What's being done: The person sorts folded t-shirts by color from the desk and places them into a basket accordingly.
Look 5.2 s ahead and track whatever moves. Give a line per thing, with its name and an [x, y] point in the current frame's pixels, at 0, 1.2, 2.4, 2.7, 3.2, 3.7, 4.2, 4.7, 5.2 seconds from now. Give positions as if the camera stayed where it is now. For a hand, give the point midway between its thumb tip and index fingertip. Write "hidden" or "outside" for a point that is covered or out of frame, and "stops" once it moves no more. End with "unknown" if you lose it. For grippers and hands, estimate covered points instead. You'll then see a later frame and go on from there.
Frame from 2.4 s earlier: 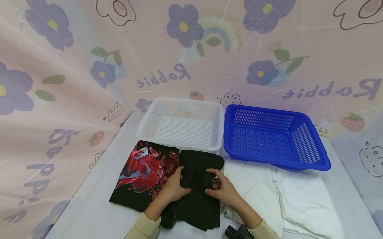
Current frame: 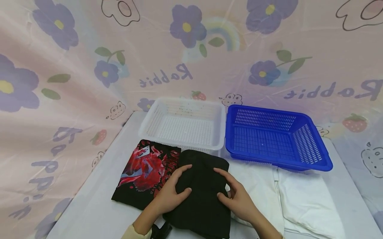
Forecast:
plain black folded t-shirt: [201, 193] [203, 144] [193, 124] [191, 127] [189, 129] stops
left hand: [193, 178] [191, 126] [185, 114] [184, 117] [182, 121] [181, 126] [178, 119] [175, 121] [165, 143]
right hand: [217, 183] [222, 132] [205, 116] [203, 120] [201, 123] [202, 126] [202, 122] [199, 132] [198, 145]

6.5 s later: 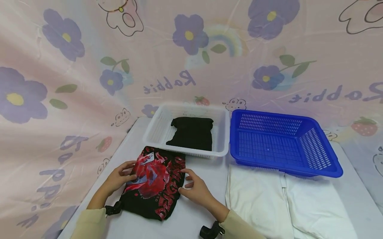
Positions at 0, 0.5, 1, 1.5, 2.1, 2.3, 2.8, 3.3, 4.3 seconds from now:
black folded t-shirt with red print: [154, 183] [154, 183] [154, 184] [155, 186] [153, 193] [154, 192] [159, 178] [179, 131] [191, 126]
left hand: [138, 169] [141, 172] [143, 174] [146, 178] [144, 184] [142, 184] [145, 168] [164, 122] [182, 119]
right hand: [181, 181] [173, 183] [169, 185] [167, 184] [166, 190] [168, 190] [178, 176] [197, 129] [205, 124]

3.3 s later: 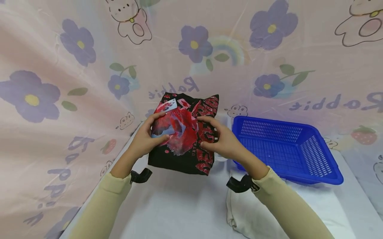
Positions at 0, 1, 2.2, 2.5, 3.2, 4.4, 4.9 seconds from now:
black folded t-shirt with red print: [183, 133] [194, 130] stops
off-white folded t-shirt: [253, 208] [253, 208] [253, 208] [253, 208] [253, 208] [253, 208] [233, 191]
left hand: [169, 125] [185, 124] [181, 131] [182, 128] [214, 152] [233, 188] [240, 191]
right hand: [200, 132] [208, 129] [207, 136] [211, 133] [239, 153] [271, 197] [265, 196]

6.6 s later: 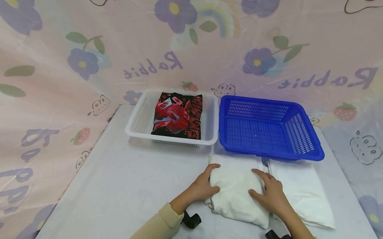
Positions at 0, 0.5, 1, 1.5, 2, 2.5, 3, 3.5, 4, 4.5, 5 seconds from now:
off-white folded t-shirt: [237, 190] [235, 189] [234, 189] [235, 191] [248, 191] [266, 172] [273, 132] [268, 124] [266, 128] [263, 131] [261, 134]
left hand: [222, 178] [220, 179] [219, 179] [223, 181] [234, 181] [248, 163] [258, 122] [256, 119] [257, 123] [255, 126] [252, 132]
right hand: [254, 181] [249, 183] [250, 184] [246, 186] [258, 187] [279, 168] [287, 129] [279, 121] [277, 126] [274, 130] [271, 136]

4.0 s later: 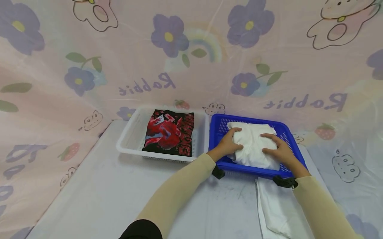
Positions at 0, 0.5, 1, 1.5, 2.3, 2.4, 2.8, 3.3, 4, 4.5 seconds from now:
off-white folded t-shirt: [254, 144] [251, 146] [249, 150] stops
white folded t-shirt: [282, 210] [282, 210] [282, 210] [282, 210] [282, 210] [282, 210] [282, 210] [282, 210] [271, 221] [273, 221]
left hand: [246, 139] [244, 141] [241, 148] [240, 151] [248, 142] [251, 146] [266, 168] [272, 198] [271, 201] [275, 205]
right hand: [264, 142] [262, 146] [259, 152] [261, 155] [267, 151] [272, 151] [290, 163] [302, 195] [300, 204] [299, 206]

